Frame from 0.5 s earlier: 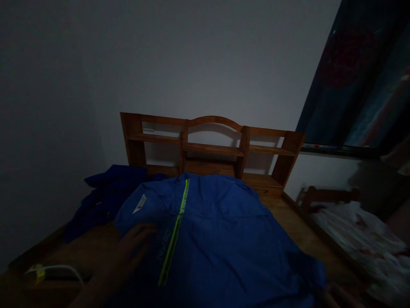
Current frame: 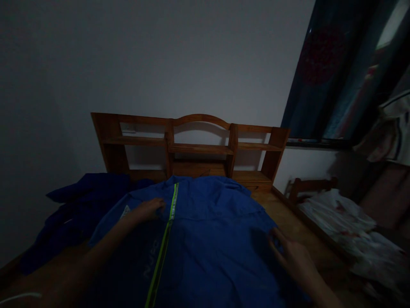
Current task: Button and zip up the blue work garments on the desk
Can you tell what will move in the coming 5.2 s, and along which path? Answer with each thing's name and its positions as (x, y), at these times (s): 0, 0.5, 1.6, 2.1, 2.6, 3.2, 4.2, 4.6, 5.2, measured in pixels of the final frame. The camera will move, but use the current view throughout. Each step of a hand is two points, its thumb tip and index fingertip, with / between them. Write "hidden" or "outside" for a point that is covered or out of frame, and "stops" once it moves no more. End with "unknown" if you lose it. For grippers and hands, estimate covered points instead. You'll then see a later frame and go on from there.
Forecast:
lighter blue work jacket with lettering: (205, 240) (209, 231) (204, 238) (205, 240) stops
left hand: (157, 213)/(163, 210) (177, 201)/(180, 200) (181, 209)/(184, 209) (180, 211)/(183, 210) (187, 204)/(188, 201) (184, 209)/(186, 200) (187, 211)/(189, 206) (187, 209)/(189, 206) (188, 208)/(190, 203)
right hand: (271, 240)/(268, 235) (183, 208)/(185, 204) (188, 208)/(187, 206) (189, 204)/(188, 208) (195, 198)/(193, 203) (194, 200)/(192, 204) (195, 203)/(192, 201) stops

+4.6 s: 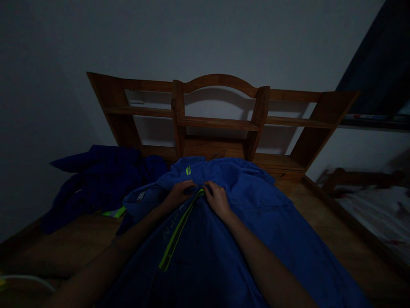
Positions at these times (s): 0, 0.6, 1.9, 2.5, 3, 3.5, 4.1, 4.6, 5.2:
left hand: (198, 193)/(200, 189) (198, 192)/(201, 186) (198, 195)/(200, 190) (198, 191)/(199, 191) (191, 184)/(195, 185) (179, 176)/(182, 180) (181, 195)/(181, 183) (174, 202)/(171, 191) (165, 197)/(165, 189)
right hand: (205, 187)/(202, 186) (206, 187)/(203, 185) (205, 190)/(206, 190) (203, 189)/(204, 189) (202, 190)/(203, 183) (204, 195)/(205, 185) (213, 193)/(214, 192) (212, 196)/(212, 194) (213, 201)/(213, 198)

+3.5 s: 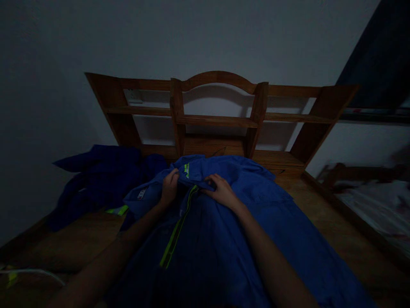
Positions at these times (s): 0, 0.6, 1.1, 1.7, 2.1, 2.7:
left hand: (178, 173)/(182, 178) (181, 193)/(181, 180) (175, 199)/(171, 188) (166, 194)/(165, 186) (205, 194)/(204, 191) (204, 194)/(209, 189)
right hand: (204, 191)/(205, 182) (213, 190)/(214, 189) (212, 193)/(212, 191) (213, 198)/(213, 195) (214, 192)/(214, 193) (213, 191)/(209, 190)

